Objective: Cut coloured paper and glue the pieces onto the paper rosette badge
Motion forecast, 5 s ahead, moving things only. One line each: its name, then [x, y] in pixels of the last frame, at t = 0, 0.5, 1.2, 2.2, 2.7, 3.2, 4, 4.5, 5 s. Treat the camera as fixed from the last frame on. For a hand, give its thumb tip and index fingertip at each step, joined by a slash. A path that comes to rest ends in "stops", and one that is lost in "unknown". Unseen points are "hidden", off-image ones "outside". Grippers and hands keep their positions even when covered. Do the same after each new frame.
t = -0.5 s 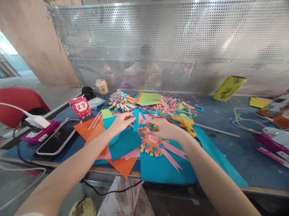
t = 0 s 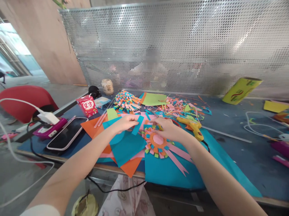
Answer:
blue paper strip: [138, 125] [135, 122] hidden hidden hidden hidden hidden hidden [130, 107]
paper rosette badge with pink tails: [158, 140] [158, 140] [155, 119] [159, 114] [156, 112] [157, 112] [158, 111] [168, 103] [152, 114]
left hand: [141, 124]/[135, 125] [140, 122]/[137, 122] [141, 123]/[141, 120] [151, 131]/[151, 131] [151, 130]/[150, 131] [151, 129]/[146, 132] [151, 129]/[147, 127] [151, 126]/[149, 123] [132, 108]/[128, 105]
right hand: [153, 129]/[149, 123] [157, 129]/[148, 124] [168, 106]/[171, 102] [171, 104]/[177, 102] [166, 109]/[178, 97] [166, 109]/[177, 98] [168, 108]/[179, 98] [177, 103]/[189, 95] [161, 111]/[166, 103]

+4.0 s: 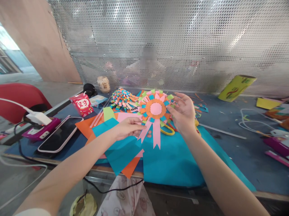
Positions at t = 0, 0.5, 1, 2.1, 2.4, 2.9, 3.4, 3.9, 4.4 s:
yellow and red handled scissors: [166, 127] [166, 127] [166, 127] [166, 109] [160, 114] [151, 122] [149, 122] stops
blue paper strip: hidden hidden [127, 106] [127, 108] [128, 105] [123, 103] [122, 102] [123, 104] [124, 105]
paper rosette badge with pink tails: [156, 109] [166, 102] [150, 113] [141, 124] stops
left hand: [149, 128]/[145, 126] [149, 125]/[147, 122] [129, 106]/[125, 103] [132, 107]/[128, 104] [132, 107]/[127, 104] [130, 104]/[122, 106] [130, 104]/[124, 104] [130, 104]/[125, 105] [132, 106]/[127, 105]
right hand: [166, 107]/[177, 95] [176, 101]/[188, 93] [159, 110]/[164, 102] [163, 115]/[170, 112] [153, 117]/[159, 120] [147, 126]/[154, 128] [146, 126]/[152, 128] [146, 127]/[153, 129] [145, 128]/[153, 132]

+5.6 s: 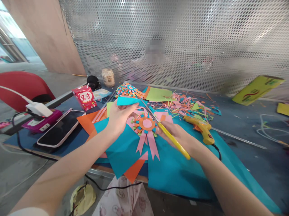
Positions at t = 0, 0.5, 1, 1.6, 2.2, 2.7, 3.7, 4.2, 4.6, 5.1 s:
blue paper strip: [131, 102] [131, 102] [131, 100] [124, 91] [135, 98] stops
left hand: [140, 104]/[135, 102] [139, 103]/[134, 101] [140, 103]/[136, 102] [128, 93]/[126, 95] [135, 96]/[133, 98] stops
right hand: [152, 127]/[163, 134] [152, 128]/[164, 134] [153, 129]/[164, 134] [154, 128]/[162, 132] [151, 134]/[160, 137] stops

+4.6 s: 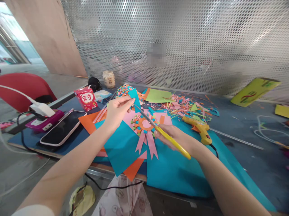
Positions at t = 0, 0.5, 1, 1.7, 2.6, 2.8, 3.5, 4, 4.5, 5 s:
yellow and red handled scissors: [157, 128] [157, 128] [163, 123] [171, 125] [176, 128] stops
blue paper strip: [135, 100] [135, 99] [129, 95] [141, 109] [149, 120] [150, 120] [151, 121] [150, 120] [149, 121] [148, 119]
yellow hot glue gun: [199, 127] [199, 127] [199, 127] [199, 127] [200, 127] [204, 119] [183, 108] [189, 102] [181, 103] [185, 103]
left hand: [136, 99]/[134, 100] [136, 99]/[134, 100] [131, 97]/[129, 96] [142, 112]/[139, 111] [149, 120]/[148, 122] [150, 120]/[148, 123] [150, 120]/[150, 121] [151, 118]/[149, 121] [150, 119]/[148, 123] [148, 118]/[148, 119]
right hand: [150, 132]/[161, 138] [150, 132]/[162, 139] [155, 126]/[162, 134] [168, 124]/[175, 125] [189, 126]/[198, 129] [198, 117]/[203, 125] [178, 116]/[187, 110] [182, 113]/[194, 107] [179, 114]/[187, 108] [184, 114]/[192, 109]

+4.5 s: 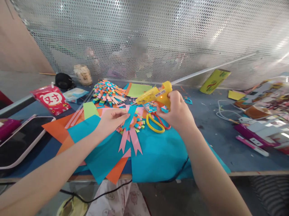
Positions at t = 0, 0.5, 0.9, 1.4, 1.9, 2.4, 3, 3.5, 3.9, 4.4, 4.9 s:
blue paper strip: [130, 117] [129, 115] [131, 117] [129, 116] [131, 117] [130, 115] [131, 115] [135, 120] [134, 119] [128, 112] [132, 116]
yellow hot glue gun: [157, 95] [160, 94] [157, 95] [160, 95] [157, 96] [160, 94] [171, 97] [177, 109] stops
left hand: [130, 115]/[129, 119] [129, 114]/[128, 115] [131, 116]/[130, 120] [129, 114]/[128, 116] [131, 116]/[130, 120] [130, 115]/[129, 116] [132, 115]/[129, 115] [135, 120]/[133, 122] [135, 119]/[134, 120] [129, 111]/[127, 112] [135, 117]/[131, 118]
right hand: [157, 106]/[164, 100] [162, 106]/[168, 100] [160, 106]/[165, 101] [163, 106]/[167, 101] [161, 106]/[164, 102] [163, 105]/[167, 101] [167, 103]/[175, 97] [153, 107]/[149, 102] [148, 107]/[145, 107] [157, 101]/[153, 98] [136, 115]/[132, 114]

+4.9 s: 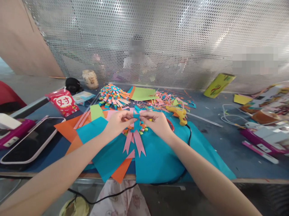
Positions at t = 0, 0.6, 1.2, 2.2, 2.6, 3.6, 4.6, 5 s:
blue paper strip: [137, 119] [145, 123] [148, 118] [156, 131] [146, 135] [150, 145] [157, 152] [155, 145]
paper rosette badge with pink tails: [134, 124] [135, 124] [135, 114] [129, 104] [122, 97] [131, 102] [130, 104] [132, 103]
left hand: [139, 120]/[135, 120] [131, 120]/[121, 118] [132, 114]/[126, 108] [126, 106]/[120, 104] [117, 99]/[113, 100] [126, 105]/[120, 101] [126, 105]/[116, 94] [129, 110]/[123, 95]
right hand: [140, 117]/[136, 117] [144, 119]/[147, 122] [148, 113]/[152, 115] [150, 123]/[150, 125] [141, 132]/[139, 130] [141, 132]/[142, 133] [149, 145]/[148, 142] [150, 135]/[148, 133]

